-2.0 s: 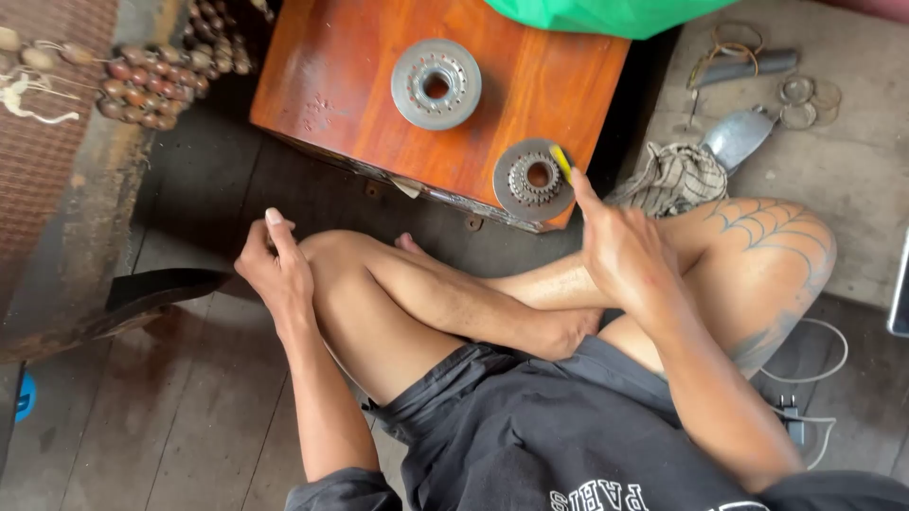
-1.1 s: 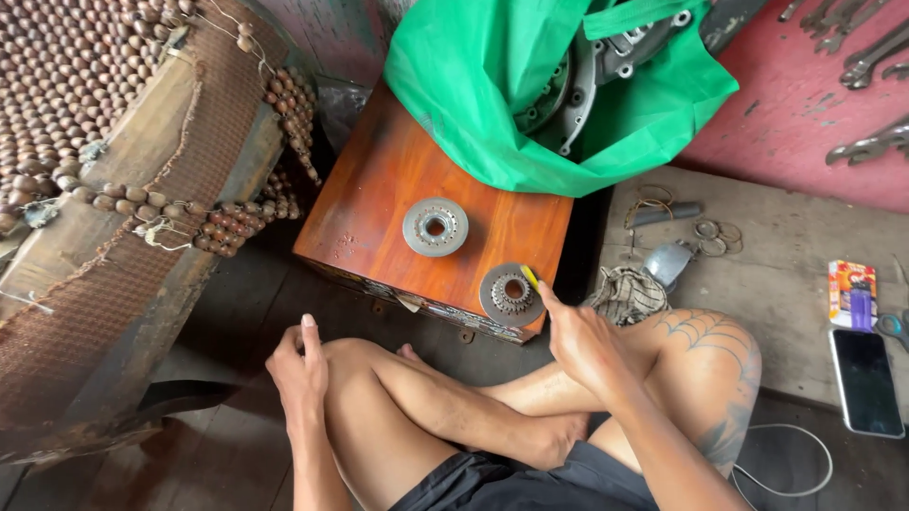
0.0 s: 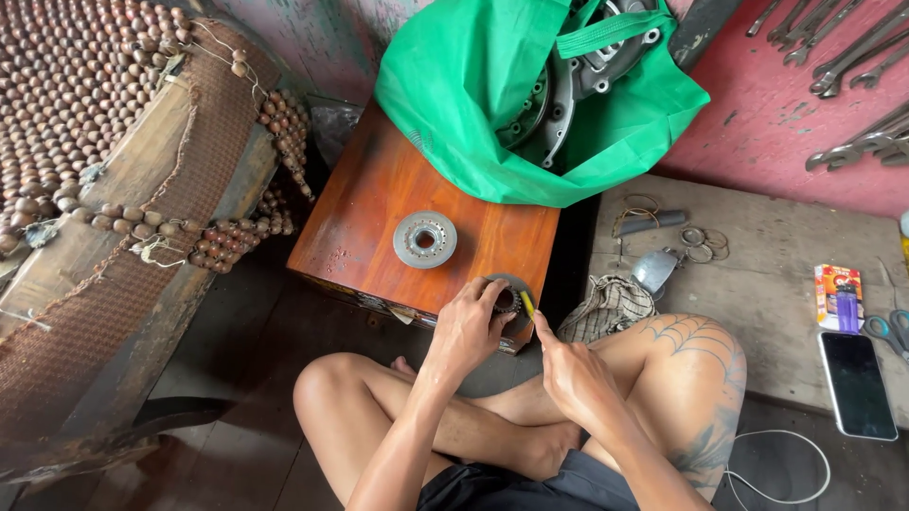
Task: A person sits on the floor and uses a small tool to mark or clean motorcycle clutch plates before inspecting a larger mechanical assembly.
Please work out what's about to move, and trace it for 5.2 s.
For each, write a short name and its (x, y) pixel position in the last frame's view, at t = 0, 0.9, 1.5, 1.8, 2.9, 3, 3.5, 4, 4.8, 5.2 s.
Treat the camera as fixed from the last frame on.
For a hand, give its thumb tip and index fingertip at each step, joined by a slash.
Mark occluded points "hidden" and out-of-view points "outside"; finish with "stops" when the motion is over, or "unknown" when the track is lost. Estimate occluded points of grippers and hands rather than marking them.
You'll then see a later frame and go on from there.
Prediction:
yellow-handled wire brush: (530, 307) (518, 281) (522, 289) (528, 312) (518, 288) (513, 275) (514, 284) (522, 295) (520, 291) (519, 288)
left hand: (512, 317)/(504, 287) (516, 309)/(502, 280) (518, 308)/(497, 283) (520, 306)/(497, 282) (512, 314)/(498, 285) (516, 313)/(497, 287) (520, 309)/(487, 298) (508, 315)/(500, 286) (514, 312)/(492, 286) (517, 308)/(488, 289)
right hand: (553, 354)/(538, 318) (533, 320)/(524, 290) (536, 324)/(526, 298) (541, 351)/(532, 318) (530, 329)/(526, 295) (527, 309)/(520, 281) (529, 318)/(520, 294) (537, 335)/(526, 307) (537, 326)/(527, 303) (536, 323)/(525, 298)

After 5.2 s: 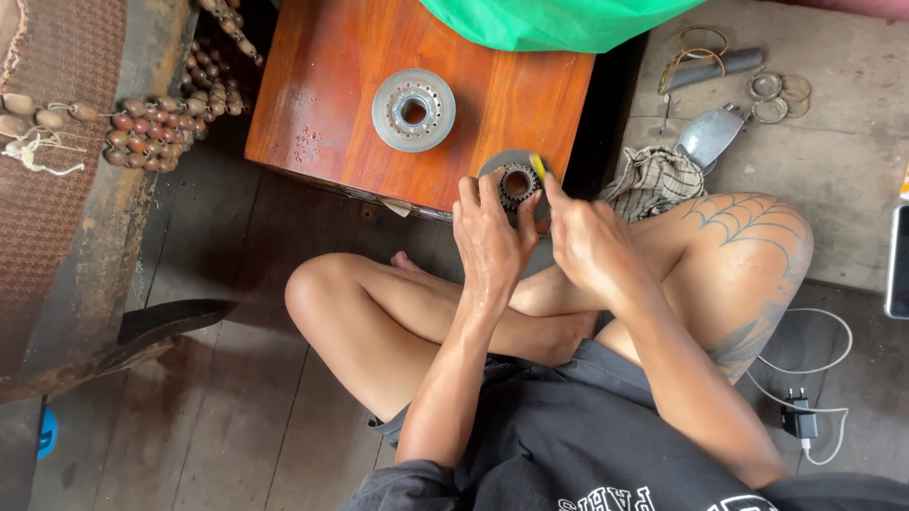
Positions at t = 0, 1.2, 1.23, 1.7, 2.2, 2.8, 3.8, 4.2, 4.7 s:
yellow-handled wire brush: (540, 169) (559, 186) (558, 188) (556, 168) (533, 160) (512, 148) (539, 162) (530, 157) (546, 172)
right hand: (561, 214)/(546, 181) (593, 209)/(566, 191) (591, 209)/(562, 190) (598, 184)/(564, 169) (575, 172)/(539, 158) (556, 158)/(521, 149) (593, 162)/(559, 162) (584, 152)/(548, 155) (592, 204)/(559, 178)

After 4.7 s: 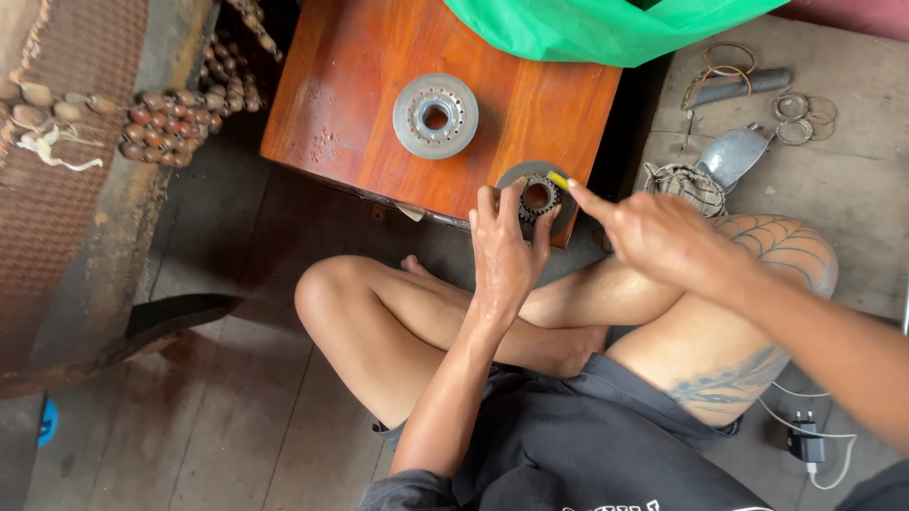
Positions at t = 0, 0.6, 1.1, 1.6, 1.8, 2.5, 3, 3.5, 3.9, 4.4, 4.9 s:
yellow-handled wire brush: (562, 183) (568, 208) (564, 210) (566, 191) (566, 199) (564, 195) (565, 207) (566, 195) (564, 224) (569, 223) (562, 217)
left hand: (557, 209)/(525, 182) (538, 216)/(539, 176) (541, 212)/(534, 174) (548, 215)/(540, 176) (549, 213)/(541, 174) (555, 206)/(520, 175) (549, 203)/(531, 168) (559, 200)/(521, 175) (548, 205)/(533, 167) (561, 202)/(525, 173) (544, 206)/(529, 170)
right hand: (609, 218)/(575, 190) (576, 261)/(561, 226) (567, 257)/(563, 216) (570, 210)/(549, 179) (572, 250)/(564, 208) (560, 209)/(545, 169) (560, 224)/(557, 181) (565, 209)/(550, 166) (562, 259)/(559, 214) (566, 240)/(562, 199) (562, 262)/(561, 215)

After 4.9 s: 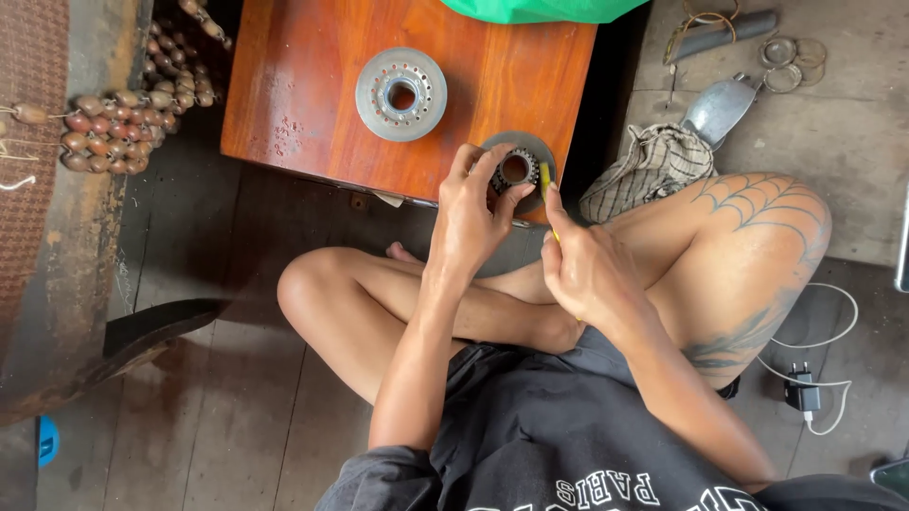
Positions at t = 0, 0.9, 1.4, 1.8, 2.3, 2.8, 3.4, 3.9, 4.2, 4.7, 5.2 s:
yellow-handled wire brush: (548, 193) (551, 176) (553, 195) (549, 167) (554, 181) (553, 201) (537, 163) (541, 197) (542, 203) (547, 205) (804, 221)
right hand: (551, 240)/(547, 191) (556, 207)/(544, 159) (555, 236)/(551, 190) (547, 185)/(536, 138) (555, 205)/(548, 156) (551, 224)/(544, 170) (540, 224)/(537, 169) (540, 238)/(538, 190) (541, 243)/(538, 192) (543, 223)/(538, 174) (785, 258)/(792, 190)

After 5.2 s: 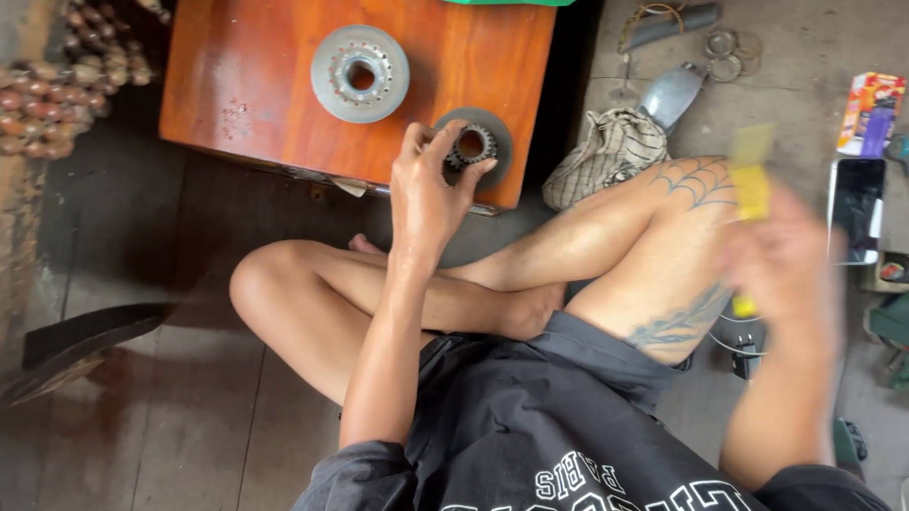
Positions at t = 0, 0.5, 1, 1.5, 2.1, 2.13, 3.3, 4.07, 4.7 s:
yellow-handled wire brush: (750, 199) (881, 188) (717, 146) (509, 143) (510, 146) (505, 136) (530, 182) (628, 152) (562, 95)
dark steel clutch disc with gear: (470, 146) (473, 149) (475, 142) (472, 142) (475, 143) (474, 143) (472, 146) (502, 166) (512, 163)
left hand: (490, 156)/(462, 125) (492, 160)/(464, 131) (493, 154)/(467, 124) (493, 158)/(461, 121) (491, 161)/(464, 122) (491, 162)/(464, 123) (493, 161)/(464, 128) (469, 152)/(495, 170) (476, 170)/(505, 197)
right hand: (734, 233)/(738, 170) (864, 204)/(860, 203) (725, 164)/(736, 122) (533, 188)/(518, 142) (531, 187)/(514, 148) (528, 181)/(511, 142) (557, 215)/(538, 184) (605, 178)/(603, 148) (550, 131)/(545, 141)

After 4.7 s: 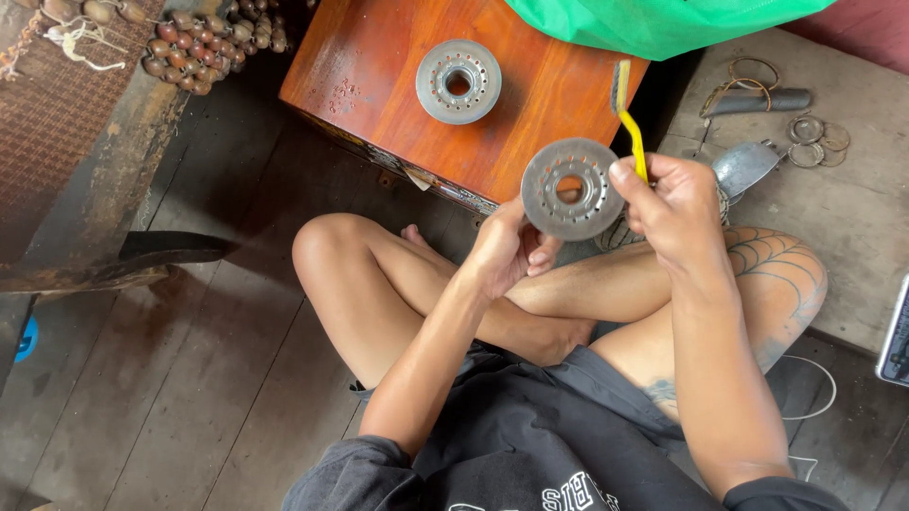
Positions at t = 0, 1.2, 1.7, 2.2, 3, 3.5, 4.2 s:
yellow-handled wire brush: (635, 139) (591, 109) (623, 152) (577, 163) (558, 160) (577, 154) (555, 183)
dark steel clutch disc with gear: (572, 189) (523, 94) (510, 75) stops
silver perforated clutch disc: (459, 82) (435, 132) (494, 184) (538, 185) (536, 180) stops
left hand: (538, 188)/(557, 218) (416, 150)/(437, 163) (468, 196)/(476, 219) (522, 181)/(514, 209) (515, 177)/(511, 189) (572, 218)/(499, 127) (563, 218)/(522, 137)
right hand: (615, 169)/(609, 177) (530, 117)/(538, 115) (611, 172)/(597, 166) (602, 185)/(577, 148) (581, 171)/(560, 150) (571, 152)/(566, 154) (544, 184)/(543, 187)

